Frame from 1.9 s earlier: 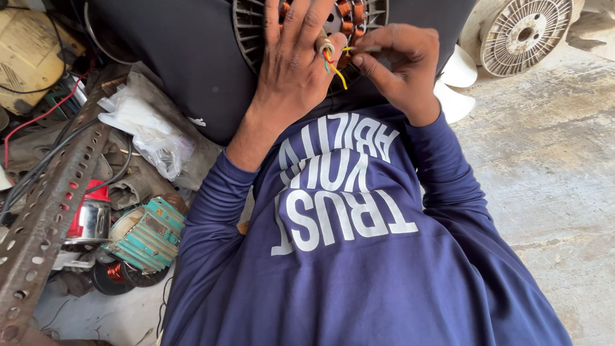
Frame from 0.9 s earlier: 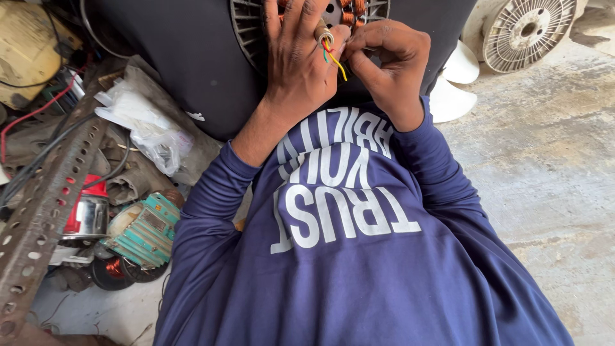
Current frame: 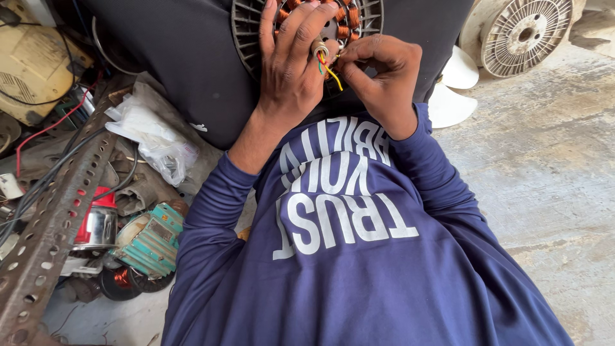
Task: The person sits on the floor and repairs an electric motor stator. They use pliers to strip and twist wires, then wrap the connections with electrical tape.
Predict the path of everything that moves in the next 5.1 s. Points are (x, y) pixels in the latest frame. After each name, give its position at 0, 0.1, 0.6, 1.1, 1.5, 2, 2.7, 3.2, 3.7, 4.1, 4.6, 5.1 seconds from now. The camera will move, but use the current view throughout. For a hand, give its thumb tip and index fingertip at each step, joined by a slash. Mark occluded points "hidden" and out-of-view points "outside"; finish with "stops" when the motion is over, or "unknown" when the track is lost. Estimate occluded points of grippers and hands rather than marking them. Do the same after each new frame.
copper-wound motor stator with shaft and wires: (315, 17) (316, 18) (320, 17) (315, 18) (311, 20) (316, 26) (319, 36) (319, 33) (323, 27) (327, 30) (340, 47) (345, 53)
left hand: (331, 46)/(331, 44) (331, 47)/(332, 44) (336, 44)/(335, 43) (333, 50)/(330, 44) (335, 48)/(330, 48) (337, 54)/(329, 51) (334, 58)/(330, 61) (334, 54)/(332, 55) (336, 51)/(331, 56) (346, 57)/(341, 57) (348, 71)/(344, 60) (343, 77)/(348, 74)
right hand: (346, 60)/(346, 58) (346, 57)/(348, 56) (348, 57)/(350, 54) (349, 59)/(350, 55) (346, 62)/(346, 57) (354, 66)/(353, 58) (350, 66)/(350, 57) (346, 64)/(349, 56) (348, 63)/(348, 54) (353, 69)/(360, 55) (363, 82)/(365, 73) (361, 85)/(361, 78)

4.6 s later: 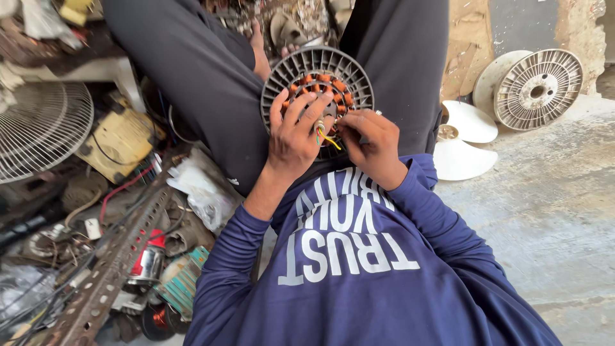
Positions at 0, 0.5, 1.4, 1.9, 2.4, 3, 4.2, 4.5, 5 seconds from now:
copper-wound motor stator with shaft and wires: (320, 102) (325, 106) (320, 115) (314, 109) (306, 114) (308, 110) (322, 118) stops
left hand: (329, 120)/(325, 112) (328, 125)/(331, 122) (325, 132)/(331, 127) (322, 130)/(317, 134) (310, 134)/(314, 131) (313, 132)/(313, 131) (322, 140)/(327, 135) (314, 139)/(320, 137) (309, 139)/(313, 138)
right hand: (342, 128)/(341, 120) (342, 131)/(340, 124) (338, 137)/(340, 131) (352, 69)/(360, 52) unknown

